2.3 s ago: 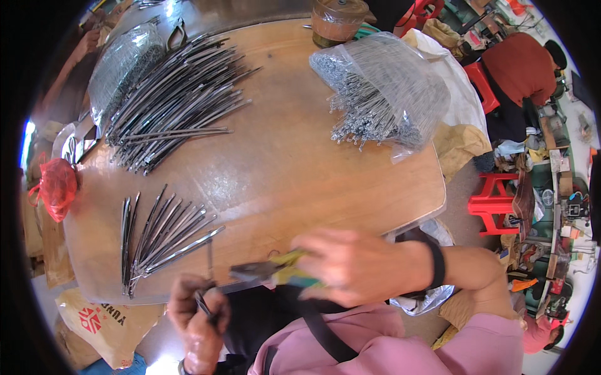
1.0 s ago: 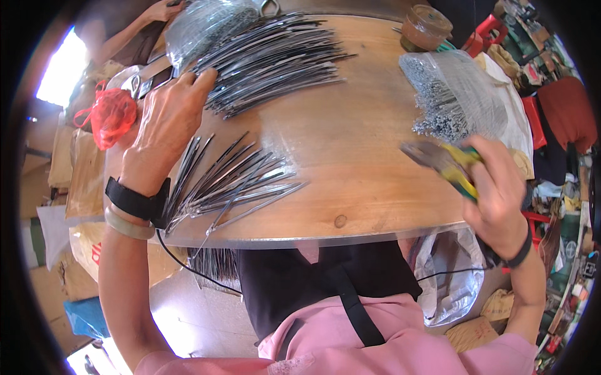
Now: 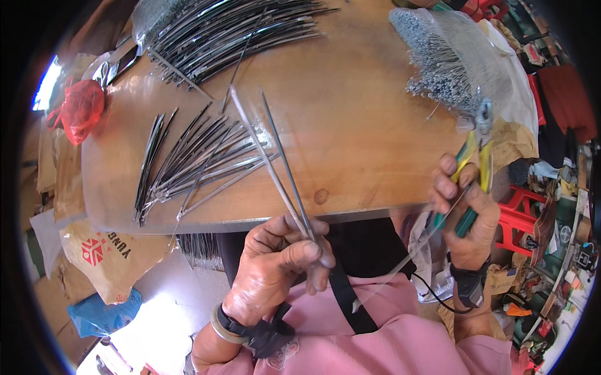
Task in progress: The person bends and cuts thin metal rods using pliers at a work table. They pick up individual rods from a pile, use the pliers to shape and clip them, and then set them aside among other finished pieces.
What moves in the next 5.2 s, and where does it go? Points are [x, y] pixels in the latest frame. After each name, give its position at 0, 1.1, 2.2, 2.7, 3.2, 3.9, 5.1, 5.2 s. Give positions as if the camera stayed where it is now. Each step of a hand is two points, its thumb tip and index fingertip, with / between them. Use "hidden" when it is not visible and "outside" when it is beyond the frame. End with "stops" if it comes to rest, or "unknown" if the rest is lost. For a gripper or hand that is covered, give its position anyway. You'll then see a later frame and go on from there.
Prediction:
yellow and green pliers: [476, 155] [348, 210] [386, 227] [359, 240] [380, 175] [424, 173] [499, 158] [487, 154]
bunch of wired metal ribs: [193, 159] [193, 159] [193, 159] [193, 159] [193, 159] [152, 149] [145, 161] [145, 161]
hinged metal rib: [280, 178] [320, 187] [342, 234] [345, 231] [252, 216] hidden hidden hidden
hinged metal rib: [193, 84] [193, 84] [193, 84] [193, 84] [193, 84] [193, 84] [165, 161] [211, 191]
thin silver wire: [418, 246] [347, 244] [322, 246] hidden hidden hidden hidden hidden
left hand: [317, 249]/[322, 223] [334, 273]/[338, 266] [324, 246]/[319, 235] [321, 240]/[313, 235] [212, 218]/[203, 214] [157, 172]/[145, 151] [198, 238]/[206, 205] [234, 245]/[245, 211]
right hand: [472, 192]/[465, 183] [393, 226]/[386, 206] [392, 263]/[393, 239] [376, 272]/[381, 248] [364, 226]/[374, 196] [403, 209]/[405, 191] [472, 185]/[475, 176] [465, 180]/[466, 174]

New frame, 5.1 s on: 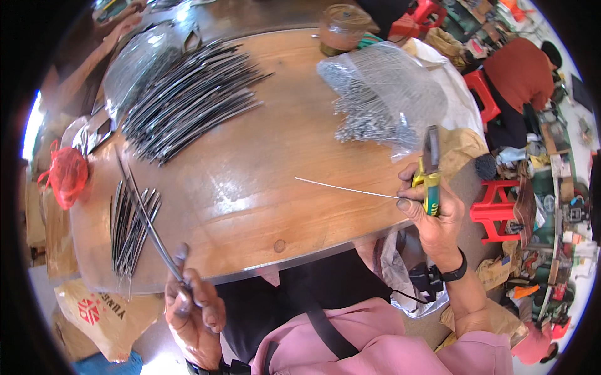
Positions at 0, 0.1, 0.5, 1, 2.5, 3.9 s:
yellow and green pliers: [430, 174] [420, 174] [421, 174] [409, 186] [326, 218] [282, 238]
hinged metal rib: [153, 230] [190, 250] [218, 244] [218, 246] [278, 247] [265, 234]
thin silver wire: [349, 189] [346, 189] [329, 251] [318, 252] [308, 268] [297, 274]
left hand: [186, 287]/[188, 262] [214, 290]/[219, 264] [280, 285]/[278, 273] [274, 282]/[273, 274] [295, 290]/[296, 287] [290, 300]/[292, 294]
right hand: [407, 206]/[410, 198] [402, 204]/[403, 198] [391, 222]/[393, 209] [372, 225]/[381, 212] [327, 253]/[326, 244] [326, 243]/[313, 237]

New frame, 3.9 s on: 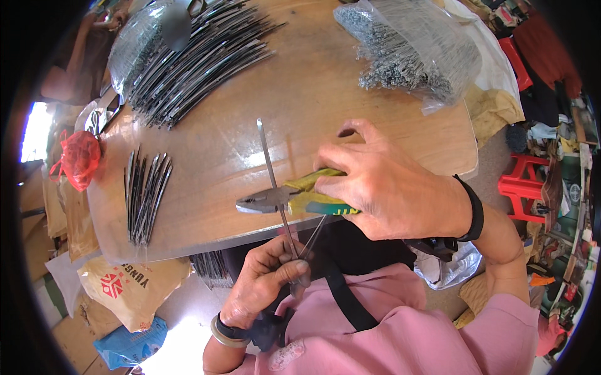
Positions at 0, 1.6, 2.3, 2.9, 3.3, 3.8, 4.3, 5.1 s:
yellow and green pliers: [296, 196] [333, 238] [348, 95] [497, 29] [509, 112] [439, 124] [330, 187] [297, 237]
hinged metal rib: [277, 192] [296, 220] [199, 195] stops
hinged metal rib: hidden hidden hidden hidden [174, 161] [239, 220] [250, 214] [283, 208]
thin silver wire: hidden hidden hidden [464, 44] [437, 119] [356, 217] [328, 229] [304, 272]
left hand: [306, 265]/[309, 259] [290, 239]/[297, 240] [168, 217]/[154, 201] [159, 110]/[160, 104] [178, 214]/[186, 209] [286, 255]/[292, 238] [312, 260]/[315, 256] [312, 239]/[321, 247]
right hand: [346, 202]/[331, 195] [358, 262]/[354, 235] [384, 103]/[384, 90] [488, 61]/[494, 46] [506, 129]/[498, 120] [428, 175]/[423, 163] [371, 208]/[359, 185] [344, 238]/[337, 224]

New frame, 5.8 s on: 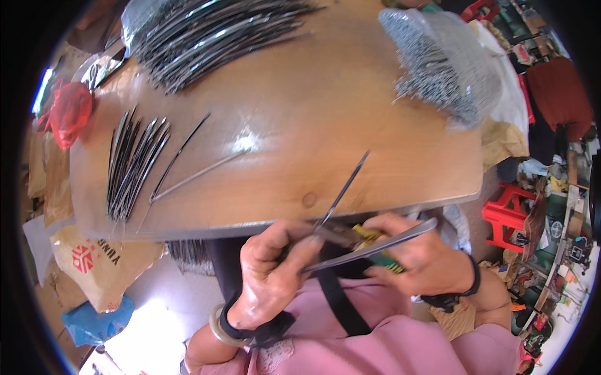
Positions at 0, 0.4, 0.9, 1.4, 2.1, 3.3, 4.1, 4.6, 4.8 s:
yellow and green pliers: [364, 244] [302, 220] [377, 79] [498, 107] [440, 171] [346, 190] [323, 216] [368, 229] [366, 237]
hinged metal rib: [343, 239] [252, 214] [205, 193] stops
hinged metal rib: hidden hidden hidden hidden [263, 171] [293, 177] [311, 188] [325, 241] [340, 243]
thin silver wire: hidden hidden hidden [396, 124] hidden [340, 233] [301, 268] hidden hidden
left hand: [313, 239]/[315, 240] [227, 232]/[229, 233] [161, 150]/[157, 133] [183, 82]/[180, 79] [245, 225]/[242, 217] [321, 267]/[321, 263] [327, 243]/[333, 239] [309, 238]/[313, 229] [315, 241]/[318, 234]
right hand: [373, 271]/[372, 244] [345, 253]/[348, 219] [426, 102]/[428, 87] [450, 141]/[456, 128] [455, 192]/[446, 193] [389, 210]/[380, 189] [360, 233]/[360, 216] [378, 262]/[376, 236] [378, 265]/[379, 239]

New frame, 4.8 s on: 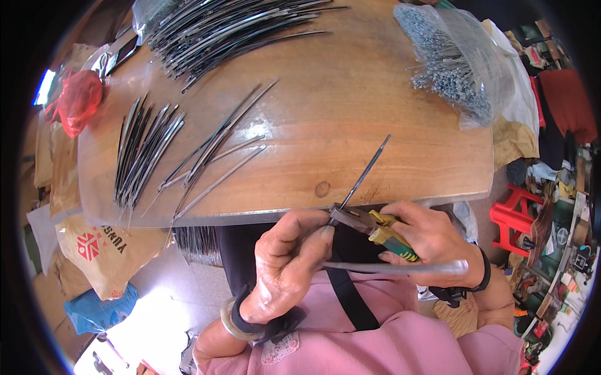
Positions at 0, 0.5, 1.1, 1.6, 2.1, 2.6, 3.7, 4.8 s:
yellow and green pliers: [377, 231] [279, 123] [274, 110] [336, 166] [375, 51] [553, 67] [548, 52] [541, 162]
hinged metal rib: [352, 234] [137, 229] [187, 145] hidden hidden hidden hidden hidden
hinged metal rib: [225, 128] [225, 128] [225, 128] [225, 128] [286, 130] [302, 146] [232, 174] [331, 100]
left hand: [327, 232]/[330, 225] [160, 223]/[163, 214] [163, 180]/[157, 167] [217, 196]/[200, 160] [250, 184]/[253, 171] [266, 219]/[269, 201] [243, 256]/[250, 222] [367, 154]/[372, 152]
right hand: [388, 259]/[390, 233] [303, 171]/[296, 140] [319, 118]/[310, 104] [374, 185]/[376, 169] [424, 83]/[420, 69] [507, 75]/[511, 69] [542, 81]/[549, 65] [529, 179]/[523, 170]

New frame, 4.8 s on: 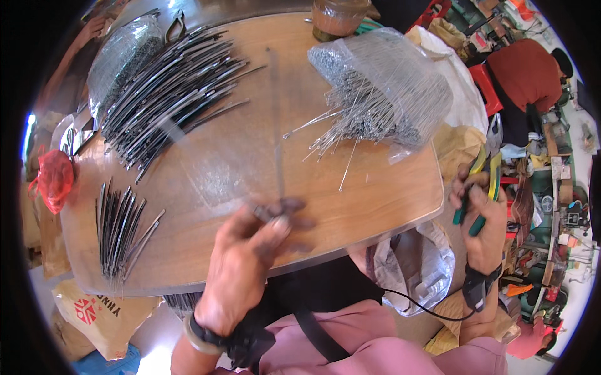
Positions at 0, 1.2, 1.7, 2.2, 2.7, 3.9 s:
yellow and green pliers: [486, 169] [276, 262] [280, 268] [303, 273] [318, 282] [274, 264]
hinged metal rib: [249, 178] [235, 247] [272, 293] [262, 247] [304, 285] [214, 240]
thin silver wire: hidden [284, 288] [277, 308] hidden hidden hidden
left hand: [286, 221]/[295, 215] [278, 307]/[279, 304] [265, 312]/[275, 294] [275, 283]/[286, 284] [268, 293]/[271, 290] [220, 246]/[236, 236]
right hand: [475, 191]/[468, 182] [328, 268]/[314, 252] [320, 279]/[312, 264] [328, 272]/[326, 262] [338, 303]/[332, 283] [289, 292]/[286, 268]

